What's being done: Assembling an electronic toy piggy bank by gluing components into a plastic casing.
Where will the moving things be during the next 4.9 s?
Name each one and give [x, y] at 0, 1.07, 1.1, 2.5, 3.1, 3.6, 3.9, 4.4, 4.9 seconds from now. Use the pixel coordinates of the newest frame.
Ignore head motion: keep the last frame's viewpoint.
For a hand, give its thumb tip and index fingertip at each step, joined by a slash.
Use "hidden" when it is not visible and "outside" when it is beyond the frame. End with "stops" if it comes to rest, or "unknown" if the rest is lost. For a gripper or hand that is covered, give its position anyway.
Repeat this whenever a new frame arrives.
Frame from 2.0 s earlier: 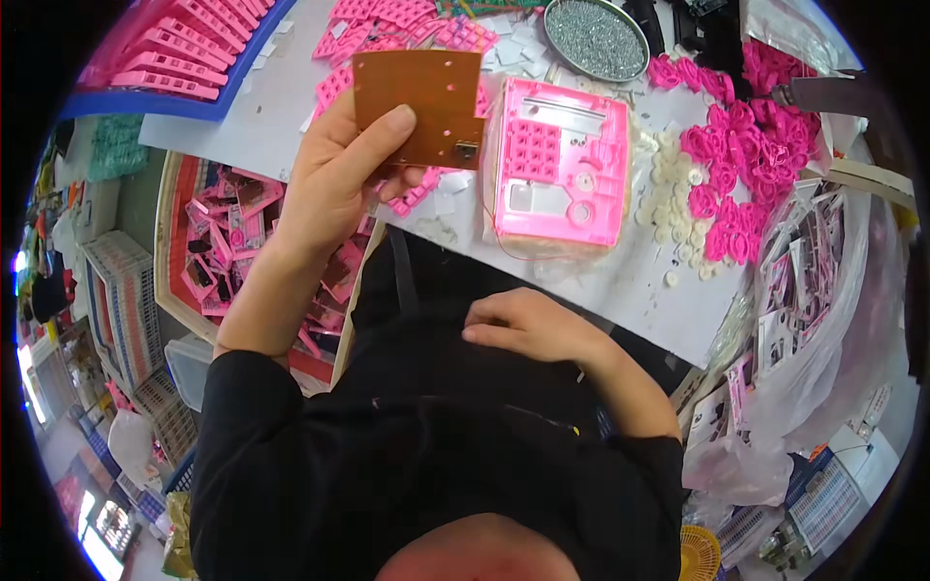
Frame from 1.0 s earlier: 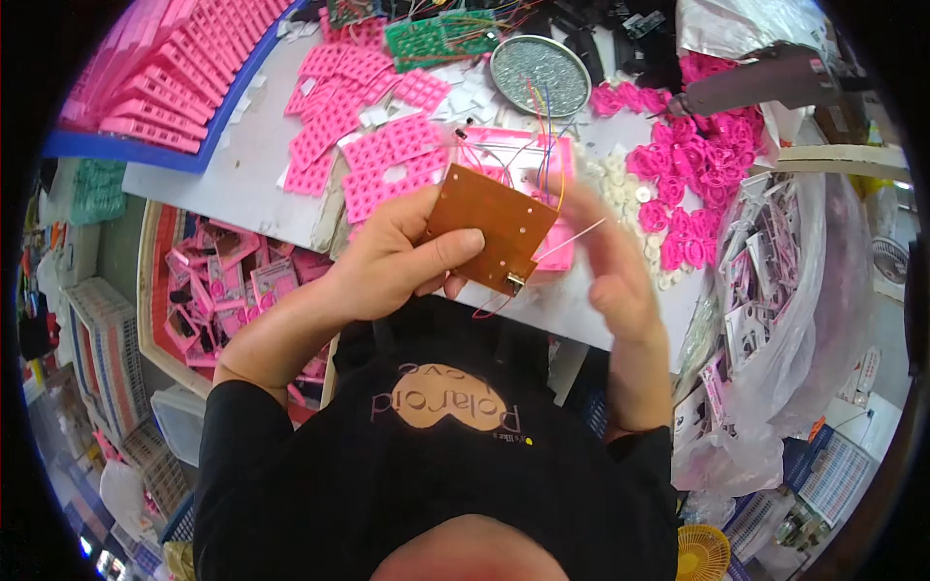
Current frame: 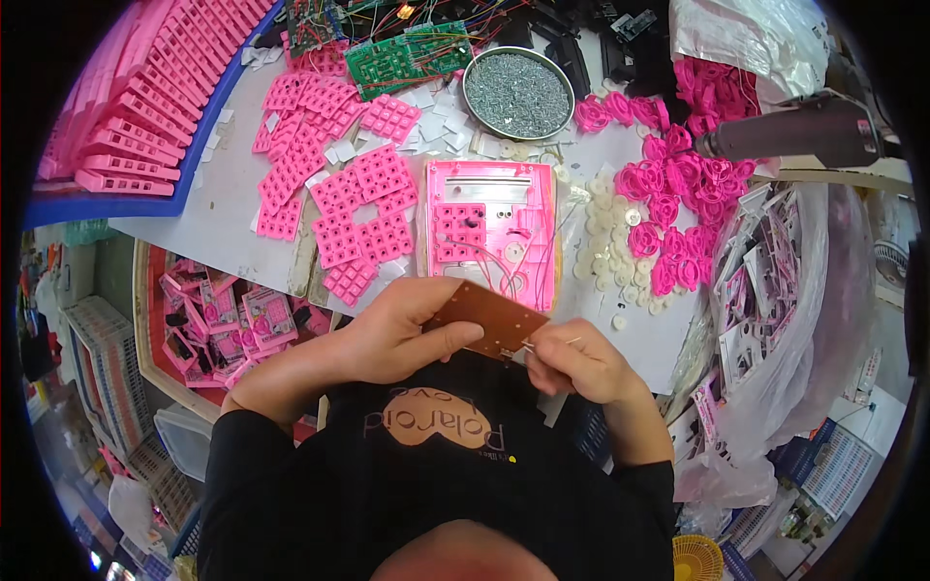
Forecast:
brown circuit board with wires: [490, 320] [463, 232] [464, 232] [464, 221] [462, 231] [453, 246] [465, 229] stops
grey electric screwdriver: [792, 135] [792, 135] [792, 135] [792, 135] [792, 135] [792, 135] [792, 135] [642, 241] [638, 235]
left hand: [477, 331]/[492, 316] [436, 372]/[449, 315] [433, 373]/[445, 318] [452, 320]/[457, 261] [527, 80]/[518, 78] [485, 180]/[470, 186] [457, 266]/[462, 254] [464, 267]/[463, 253] [475, 280]/[472, 244]
right hand: [532, 350]/[536, 379] [482, 219]/[463, 195] [482, 220]/[463, 196] [479, 293]/[470, 235] [465, 295]/[468, 242] [476, 290]/[469, 242] [773, 259]/[812, 218] [547, 271]/[556, 206] [535, 248]/[555, 204]

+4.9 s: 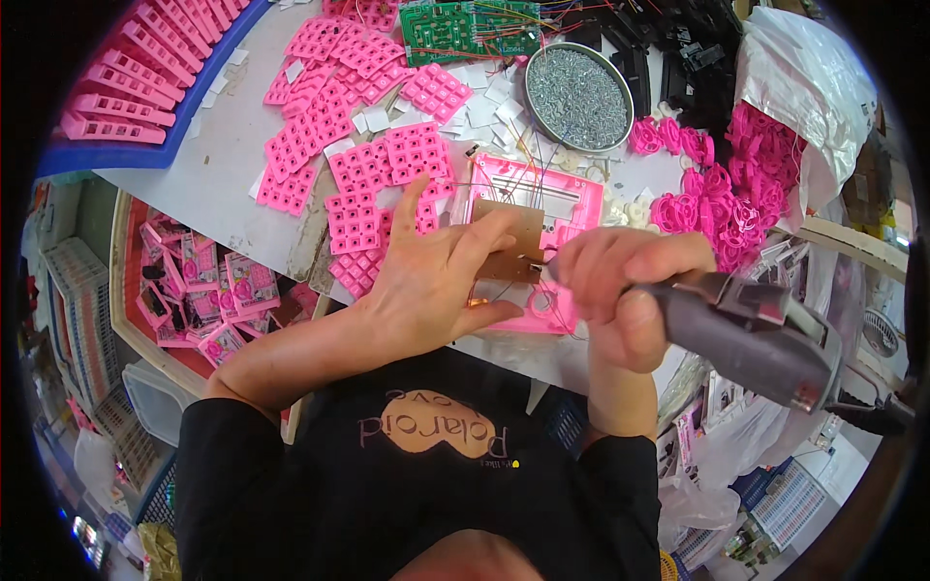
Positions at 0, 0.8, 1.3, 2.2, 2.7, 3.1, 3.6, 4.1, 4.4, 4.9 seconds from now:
grey electric screwdriver: [727, 327] [755, 277] [778, 319] [747, 336] [686, 345] [653, 357] [711, 359] [663, 265] [665, 240] [815, 208]
left hand: [502, 291]/[507, 254] [512, 287]/[531, 262] [579, 89]/[570, 88] [562, 108]/[555, 90] [562, 74]/[551, 71] [563, 109]/[545, 92] [482, 300]/[482, 280] [449, 276]/[433, 250] [454, 339]/[434, 330] [443, 331]/[428, 302]
right hand: [620, 308]/[644, 260] [674, 262]/[680, 218] [734, 311]/[735, 253] [666, 336]/[687, 273] [557, 319]/[590, 295] [504, 322]/[534, 313] [622, 399]/[624, 324] [502, 226]/[542, 207] [500, 233]/[530, 184] [508, 308]/[499, 293]

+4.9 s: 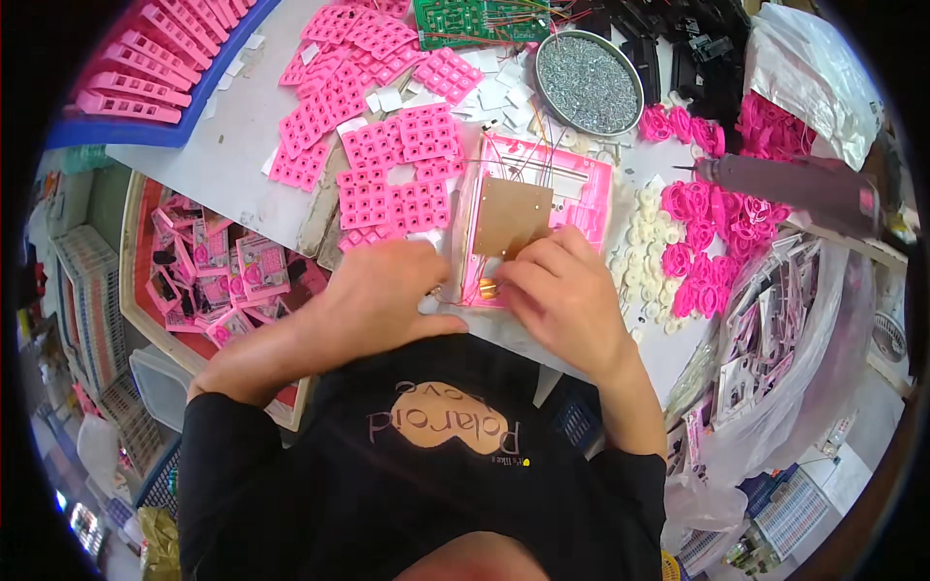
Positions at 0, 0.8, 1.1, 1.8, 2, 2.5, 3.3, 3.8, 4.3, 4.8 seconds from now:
left hand: [451, 310]/[437, 281] [503, 279]/[498, 258] [497, 282]/[493, 263] [481, 279]/[487, 261] [480, 279]/[486, 268] [478, 278]/[479, 270] [500, 267]/[508, 258] [492, 267]/[504, 251] [455, 194]/[457, 141] [423, 265]/[442, 238]
right hand: [517, 288]/[508, 271] [531, 271]/[538, 263] [523, 266]/[528, 253] [509, 276]/[515, 262] [511, 276]/[520, 265] [513, 272]/[522, 258] [508, 297]/[515, 285] [505, 293]/[509, 276] [510, 307]/[499, 274] [504, 305]/[490, 262]

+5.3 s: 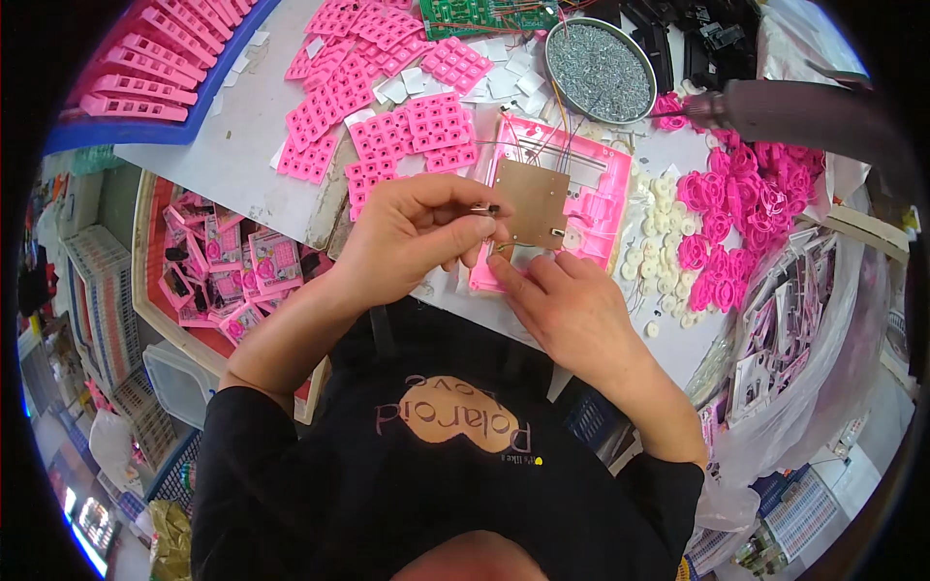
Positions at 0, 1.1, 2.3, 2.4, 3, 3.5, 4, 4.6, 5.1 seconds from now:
left hand: [482, 232]/[502, 209] [567, 269]/[580, 261] [531, 325]/[572, 300] [534, 320]/[570, 299] [545, 164]/[553, 137] [544, 160]/[543, 147] [558, 165]/[562, 152] [561, 196]/[562, 183] [558, 182]/[558, 168]
right hand: [522, 298]/[501, 261] [575, 305]/[584, 302] [567, 161]/[584, 169] [556, 145]/[576, 155] [574, 215]/[562, 188] [582, 144]/[592, 134] [585, 187]/[594, 184] [571, 228]/[581, 226] [599, 212]/[602, 208]

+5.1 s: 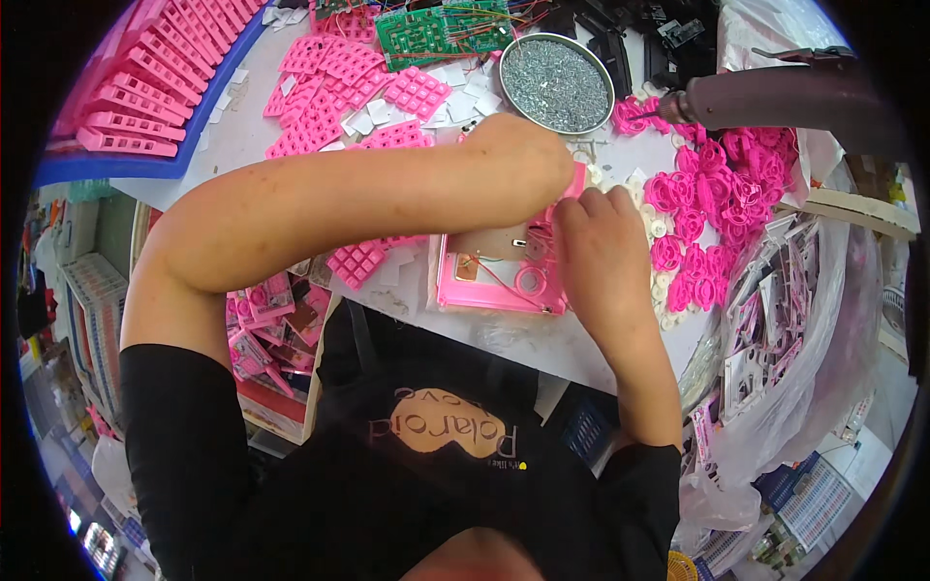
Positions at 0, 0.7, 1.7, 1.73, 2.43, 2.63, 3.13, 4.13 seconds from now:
left hand: [523, 197]/[522, 184] [519, 183]/[517, 180] [523, 186]/[525, 177] [524, 184]/[526, 176] [473, 136]/[466, 124] [489, 154]/[494, 146] [502, 177]/[507, 151] [486, 195]/[489, 187]
right hand: [563, 222]/[565, 218] [548, 211]/[549, 199] [544, 234]/[536, 197] [545, 231]/[536, 194] [550, 239]/[537, 203] [569, 190]/[564, 166] [531, 175]/[528, 174] [655, 81]/[679, 79]

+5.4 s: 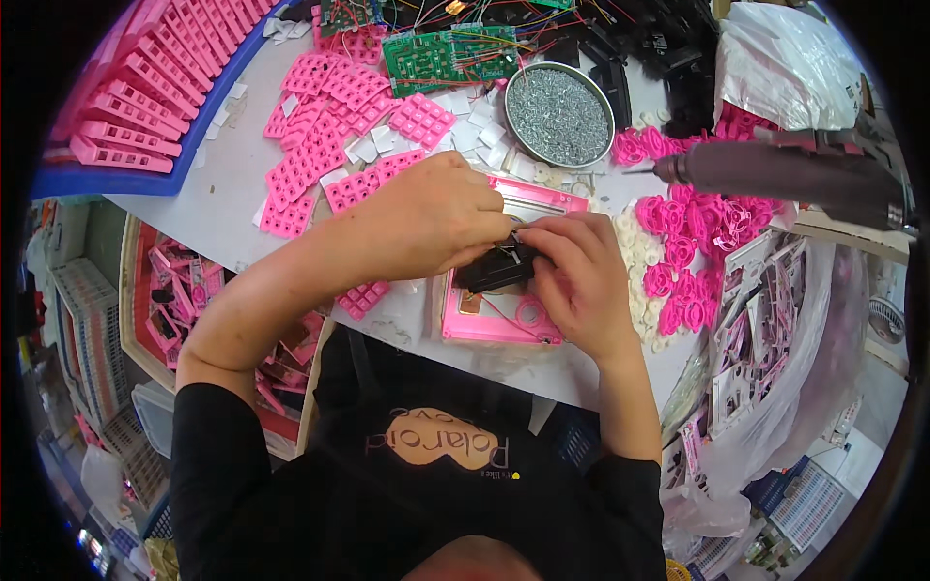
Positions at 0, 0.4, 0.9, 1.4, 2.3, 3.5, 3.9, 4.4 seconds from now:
grey electric screwdriver: [785, 173] [785, 173] [785, 173] [785, 173] [785, 173] [760, 346] [737, 367] [713, 318]
black plastic mechanism: [498, 266] [499, 262] [504, 254] [506, 255] [517, 251] [517, 251] [517, 251] [504, 253]
left hand: [482, 249]/[500, 236] [480, 245]/[482, 238] [475, 239]/[487, 229] [482, 243]/[486, 232] [547, 137]/[528, 128] [502, 292]/[498, 287] [498, 292]/[504, 280] [485, 284]/[493, 236]
right hand: [537, 262]/[530, 233] [514, 285]/[515, 239] [512, 278]/[519, 237] [511, 277]/[514, 240] [816, 248]/[859, 253] [704, 367]/[745, 278] [627, 376]/[682, 303] [593, 288]/[639, 239]

